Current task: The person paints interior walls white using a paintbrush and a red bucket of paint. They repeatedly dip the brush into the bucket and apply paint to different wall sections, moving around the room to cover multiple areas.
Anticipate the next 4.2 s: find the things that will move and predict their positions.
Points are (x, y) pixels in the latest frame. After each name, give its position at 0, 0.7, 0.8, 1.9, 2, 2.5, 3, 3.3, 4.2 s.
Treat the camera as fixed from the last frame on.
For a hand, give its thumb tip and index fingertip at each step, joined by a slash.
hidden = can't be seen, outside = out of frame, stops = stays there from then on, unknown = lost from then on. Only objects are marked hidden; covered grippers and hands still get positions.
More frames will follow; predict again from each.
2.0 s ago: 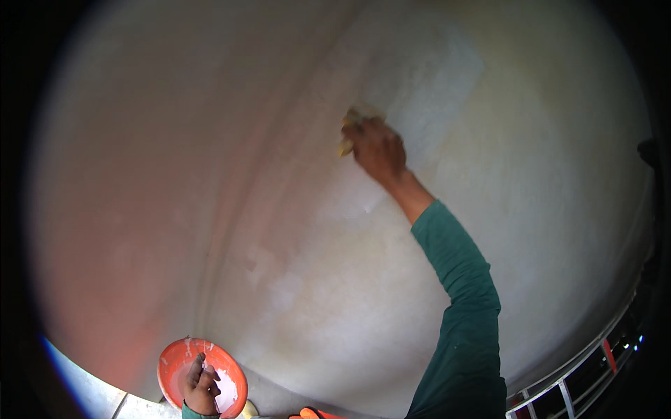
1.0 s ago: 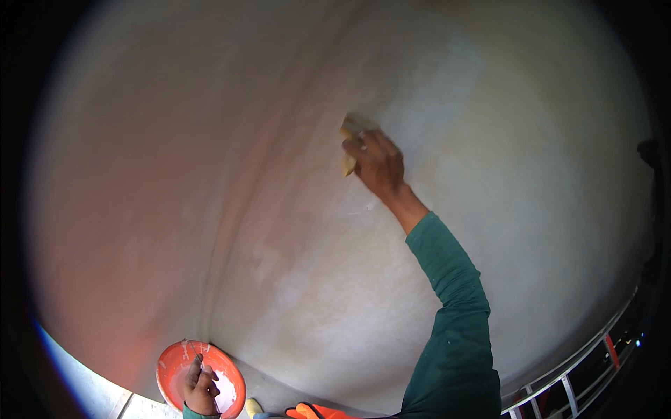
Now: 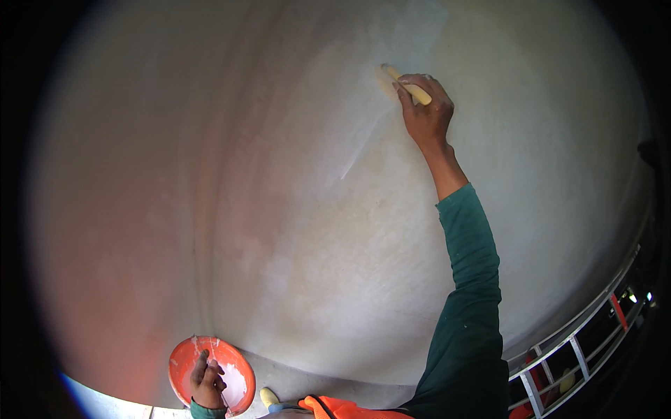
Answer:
red paint bucket: (213, 377) (198, 382) (191, 384) (187, 387) (188, 387) (185, 383) (194, 380) (199, 377) (200, 378)
wooden-handled paintbrush: (402, 84) (312, 198) (256, 295) (236, 368) (252, 350) (258, 308) (280, 311) (323, 200) (261, 261)
left hand: (211, 363)/(207, 351) (196, 373)/(195, 360) (188, 370)/(190, 359) (183, 368)/(189, 356) (181, 369)/(187, 356) (185, 365)/(185, 355) (187, 363)/(186, 355) (192, 364)/(191, 355) (197, 364)/(195, 355)
right hand: (404, 93)/(406, 90) (305, 222)/(299, 217) (257, 303)/(251, 303) (242, 358)/(243, 356) (264, 346)/(263, 344) (263, 308)/(264, 305) (282, 321)/(270, 318) (317, 225)/(311, 216) (262, 267)/(256, 262)

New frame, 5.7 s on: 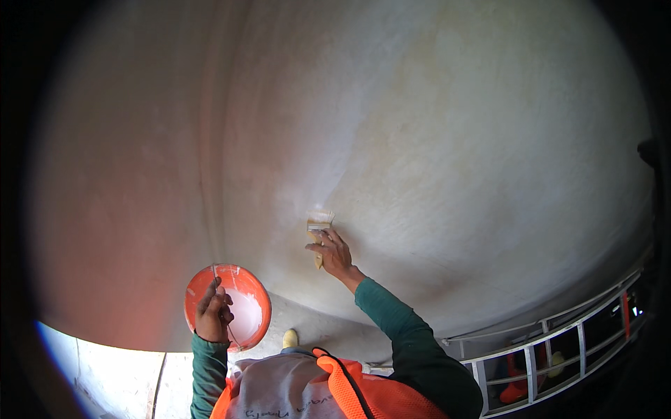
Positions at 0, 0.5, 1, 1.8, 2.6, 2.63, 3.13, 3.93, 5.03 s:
wooden-handled paintbrush: (319, 236) (310, 234) (301, 188) (244, 292) (353, 239) (348, 239) (429, 169) (326, 239) (346, 260)
left hand: (219, 291)/(220, 279) (219, 295)/(220, 282) (220, 290)/(223, 278) (228, 290)/(234, 277) (212, 296)/(216, 278) (212, 294)/(217, 277) (232, 286)/(229, 272) (220, 287)/(220, 273) (216, 288)/(217, 276)
right hand: (317, 244)/(308, 240) (309, 249)/(300, 247) (293, 202)/(282, 198) (238, 307)/(244, 302) (349, 254)/(352, 248) (344, 257)/(344, 251) (415, 193)/(410, 183) (328, 248)/(318, 244) (349, 265)/(340, 261)

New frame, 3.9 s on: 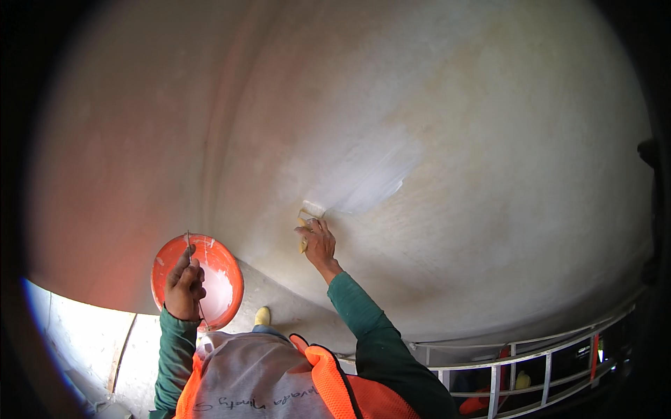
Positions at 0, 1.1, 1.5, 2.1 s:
wooden-handled paintbrush: (308, 222) (327, 247) (444, 185) (476, 147)
right hand: (310, 231)/(300, 226) (330, 252)/(321, 247) (429, 201)/(426, 192) (459, 170)/(456, 162)

